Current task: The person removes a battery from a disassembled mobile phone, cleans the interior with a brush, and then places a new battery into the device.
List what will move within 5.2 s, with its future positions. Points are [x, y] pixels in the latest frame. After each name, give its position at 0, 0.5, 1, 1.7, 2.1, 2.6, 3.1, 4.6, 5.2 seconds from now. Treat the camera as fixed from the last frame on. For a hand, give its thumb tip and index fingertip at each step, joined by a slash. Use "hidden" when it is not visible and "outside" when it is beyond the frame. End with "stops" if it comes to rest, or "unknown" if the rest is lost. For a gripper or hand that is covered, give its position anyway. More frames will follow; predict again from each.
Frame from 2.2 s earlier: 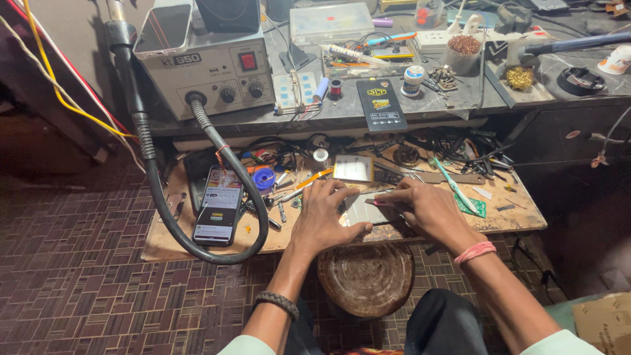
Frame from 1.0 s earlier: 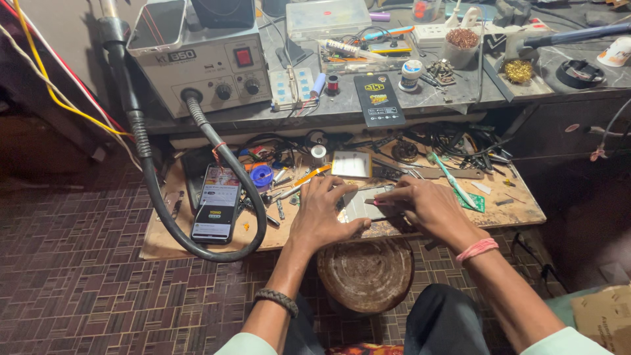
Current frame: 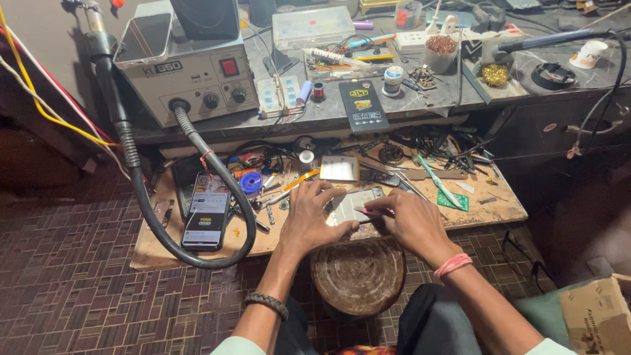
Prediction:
pink utility knife: [371, 211] [382, 190] [405, 186] [408, 183] [414, 184] [428, 193] [423, 200] [418, 189] [418, 189]
left hand: [356, 228]/[342, 194] [357, 227]/[343, 194] [357, 228]/[341, 194] [356, 228]/[342, 193] [357, 228]/[342, 194] [346, 222]/[352, 194] [342, 220]/[358, 207] stops
right hand: [376, 217]/[371, 207] [390, 196]/[381, 189] [415, 173]/[402, 182] [396, 177]/[393, 179] [400, 176]/[396, 176] [400, 198]/[398, 192] [391, 209]/[392, 207] [388, 187]/[388, 184] [389, 187]/[389, 187]

